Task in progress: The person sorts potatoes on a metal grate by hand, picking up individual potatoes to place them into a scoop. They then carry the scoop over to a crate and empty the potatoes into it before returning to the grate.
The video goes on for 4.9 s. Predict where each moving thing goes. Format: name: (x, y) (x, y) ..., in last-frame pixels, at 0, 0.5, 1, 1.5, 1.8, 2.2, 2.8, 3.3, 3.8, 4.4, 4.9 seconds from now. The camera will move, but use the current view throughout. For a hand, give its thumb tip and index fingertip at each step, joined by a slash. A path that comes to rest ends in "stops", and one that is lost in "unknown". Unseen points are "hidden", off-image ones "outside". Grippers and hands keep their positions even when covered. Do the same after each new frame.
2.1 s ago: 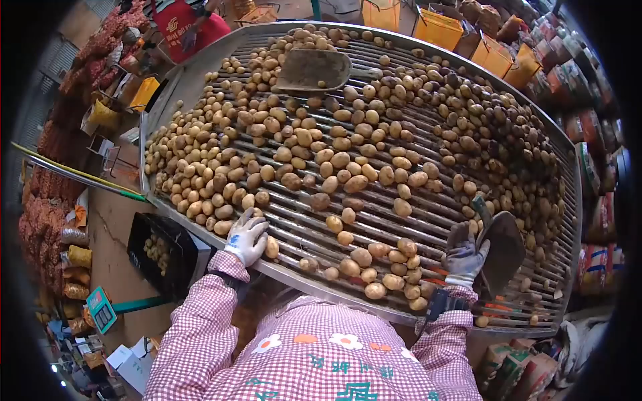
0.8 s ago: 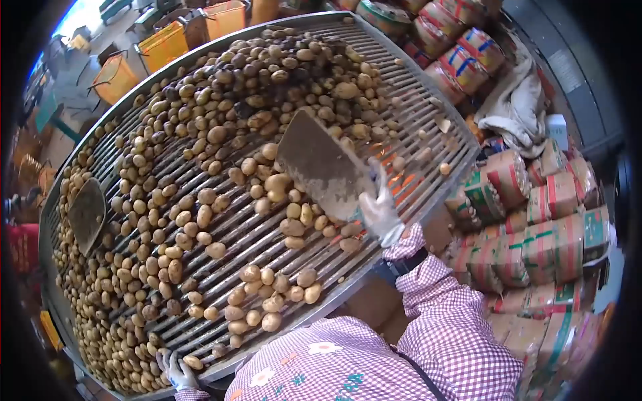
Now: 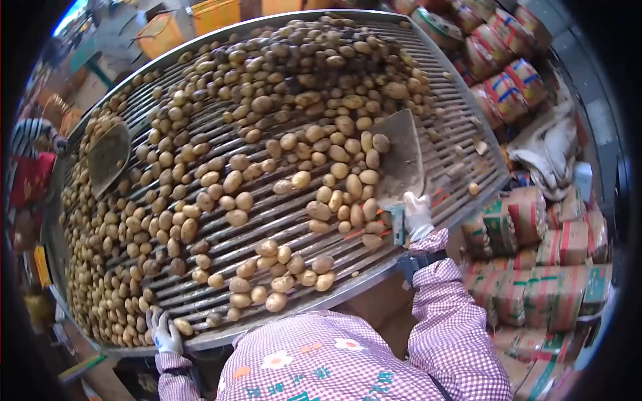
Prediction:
metal scoop with teal handle: (399, 160) (239, 170) (129, 209) (83, 215) (70, 209) (53, 209) (379, 176) (458, 200) (369, 248) (161, 294) (114, 276)
left hand: (168, 324)/(166, 316) (168, 324)/(163, 314) (157, 330)/(149, 317) (113, 339)/(106, 331) (111, 339)/(103, 331) (110, 338)/(104, 331) (115, 335)/(108, 326) (116, 332)/(109, 323) (116, 334)/(110, 326) stops
right hand: (406, 196)/(411, 191) (256, 209)/(264, 176) (140, 242)/(143, 222) (92, 243)/(95, 222) (79, 235)/(82, 209) (69, 210)/(55, 193) (422, 192)/(423, 175) (482, 216)/(483, 207) (395, 231)/(390, 227) (159, 278)/(161, 263) (123, 274)/(122, 271)

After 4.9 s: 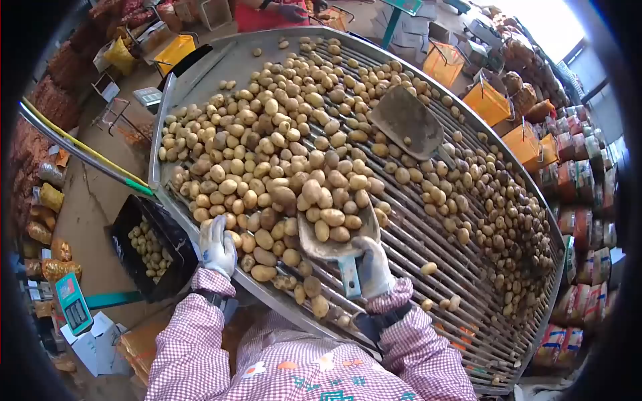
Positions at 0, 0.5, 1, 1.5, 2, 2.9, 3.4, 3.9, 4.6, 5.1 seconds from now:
metal scoop with teal handle: (338, 223) (293, 139) (298, 92) (445, 219) (514, 342) (467, 223) (507, 279) (434, 262) (412, 272) (432, 290)
left hand: (229, 235)/(223, 217) (231, 239)/(224, 219) (232, 238)/(226, 217) (233, 235)/(228, 218) (239, 233)/(230, 217) (242, 235)/(232, 219) (245, 241)/(236, 224) (248, 242)/(238, 223) (290, 278)/(280, 254) (409, 326)/(414, 326)
right hand: (360, 241)/(353, 232) (304, 152)/(307, 141) (301, 94)/(305, 92) (452, 248)/(478, 224) (504, 355)/(518, 358) (452, 254)/(479, 237) (496, 309)/(515, 300) (428, 297)/(454, 280) (407, 309)/(428, 290) (428, 336)/(443, 300)

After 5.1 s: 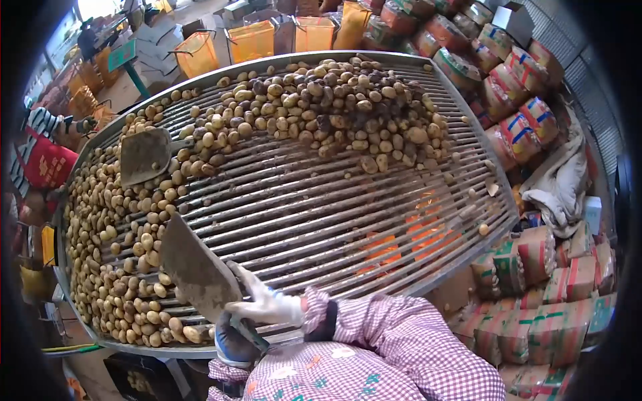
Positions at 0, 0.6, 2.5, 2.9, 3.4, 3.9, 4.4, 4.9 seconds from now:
metal scoop with teal handle: (200, 269) (275, 258) (290, 245) (308, 240) (309, 241) (307, 248) (309, 246) (296, 252)
dark rotten potato: hidden hidden (298, 259) (313, 256) (315, 258) (315, 265) (317, 265) (307, 270)
dark muddy potato: hidden hidden hidden hidden (323, 207) (298, 252) (301, 251) (288, 258)
left hand: (222, 309)/(236, 303) (271, 305)/(273, 302) (285, 290)/(287, 290) (297, 280)/(301, 283) (295, 279)/(301, 284) (297, 289)/(298, 289) (296, 284)/(301, 288) (286, 294)/(292, 296)
right hand: (231, 309)/(232, 262) (317, 135)/(315, 108) (374, 147)/(376, 136) (365, 129)/(358, 111) (338, 194)/(326, 173) (321, 165)/(318, 148) (371, 129)/(375, 115) (396, 144)/(392, 141)

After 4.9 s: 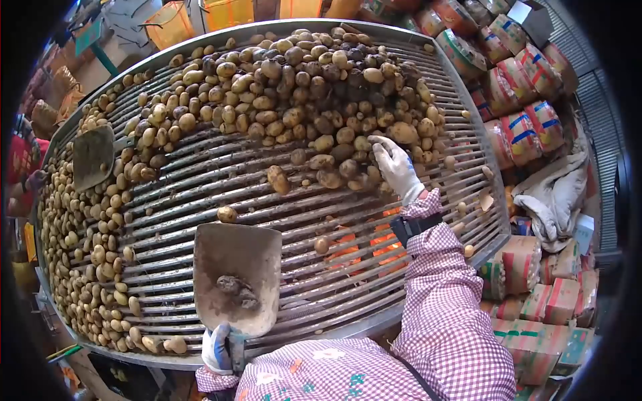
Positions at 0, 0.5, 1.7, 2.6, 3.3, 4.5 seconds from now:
metal scoop with teal handle: (237, 279) (229, 287) (247, 289) (245, 296) (240, 302) (176, 359)
dark rotten potato: (248, 300) (242, 307) (253, 311) (251, 318) (246, 325) (197, 371)
dark muddy potato: (228, 285) (220, 293) (235, 294) (231, 303) (227, 310) (179, 366)
gray-brown oval potato: hidden (297, 231) (246, 284) (245, 298) (243, 302) (194, 325)
long blemished potato: (278, 179) (278, 179) (278, 179) (254, 284) (265, 292) (205, 297)
small dark potato: hidden hidden hidden hidden (347, 202) (166, 357)
round yellow blemished potato: hidden hidden hidden (325, 231) (325, 231) (194, 281)
left hand: (224, 327)/(231, 327) (219, 337)/(222, 334) (238, 341)/(237, 333) (230, 341)/(235, 339) (227, 343)/(233, 341) (199, 391)/(203, 379)
right hand: (372, 148)/(368, 142) (332, 187)/(328, 177) (273, 213)/(278, 190) (362, 199)/(372, 176) (338, 213)/(341, 195) (259, 324)/(243, 304)

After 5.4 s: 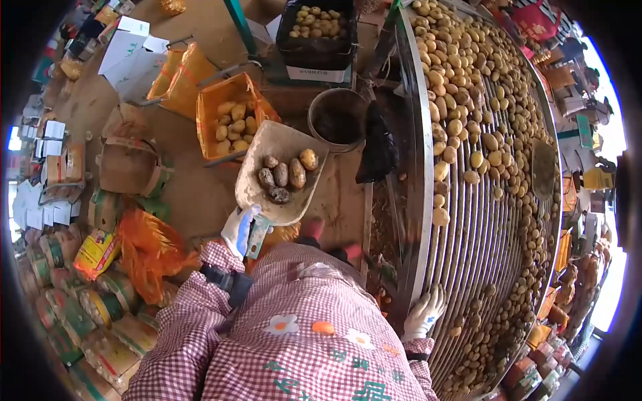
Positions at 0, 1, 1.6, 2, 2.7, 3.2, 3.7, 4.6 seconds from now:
metal scoop with teal handle: (281, 173) (284, 258) (248, 273) (233, 289) (225, 320) (220, 322) (226, 319) (287, 186)
dark rotten potato: (278, 195) (289, 276) (253, 292) (242, 305) (238, 326) (234, 330) (238, 328) (280, 208)
dark muddy potato: (266, 178) (271, 264) (237, 282) (227, 297) (223, 324) (220, 326) (223, 327) (270, 192)
gray-brown oval potato: (281, 174) (283, 257) (248, 275) (235, 290) (217, 303) hidden hidden hidden
long blemished potato: (297, 173) (299, 236) (266, 260) (250, 272) hidden hidden hidden hidden
small dark potato: (270, 161) (269, 250) (235, 268) (222, 285) (214, 307) (212, 308) (212, 276) hidden
round yellow blemished potato: (309, 159) (307, 207) (274, 236) (257, 250) hidden hidden hidden hidden
left hand: (255, 203)/(265, 203) (265, 294)/(277, 292) (240, 311)/(244, 299) (229, 324)/(235, 315) (247, 352)/(237, 343) (245, 356)/(236, 345) (245, 357)/(237, 350) (269, 230)/(263, 206)
right hand: (427, 296)/(436, 285) (344, 296)/(350, 282) (319, 292)/(320, 270) (253, 303)/(236, 289) (227, 304)/(216, 293) (228, 312)/(214, 312) (227, 283)/(216, 268) (409, 312)/(437, 298)

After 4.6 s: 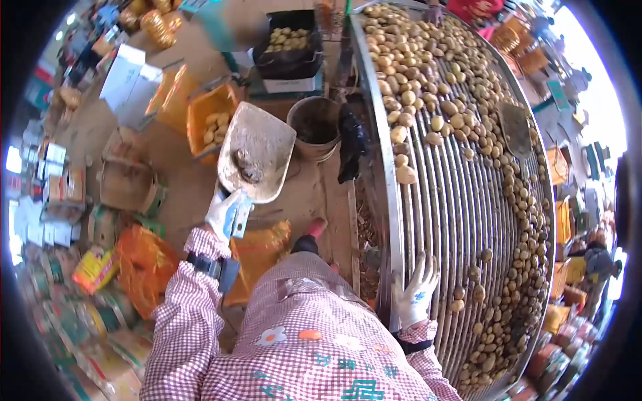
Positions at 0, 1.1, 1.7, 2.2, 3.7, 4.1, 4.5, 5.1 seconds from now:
metal scoop with teal handle: (256, 152) (305, 34) (448, 158) (455, 249) (465, 304) (454, 333) (437, 330) (438, 322)
left hand: (241, 191)/(238, 174) (312, 5)/(317, 9) (410, 154)/(412, 162) (432, 248)/(435, 232) (451, 297)/(456, 287) (441, 337)/(446, 324) (420, 343)/(426, 324) (426, 337)/(429, 319)
right hand: (398, 275)/(424, 251) (400, 271)/(426, 256) (403, 270)/(429, 262) (421, 332)/(435, 330) (423, 366)/(430, 364) outside/(449, 400) (484, 388)/(485, 391) (492, 368)/(499, 367)

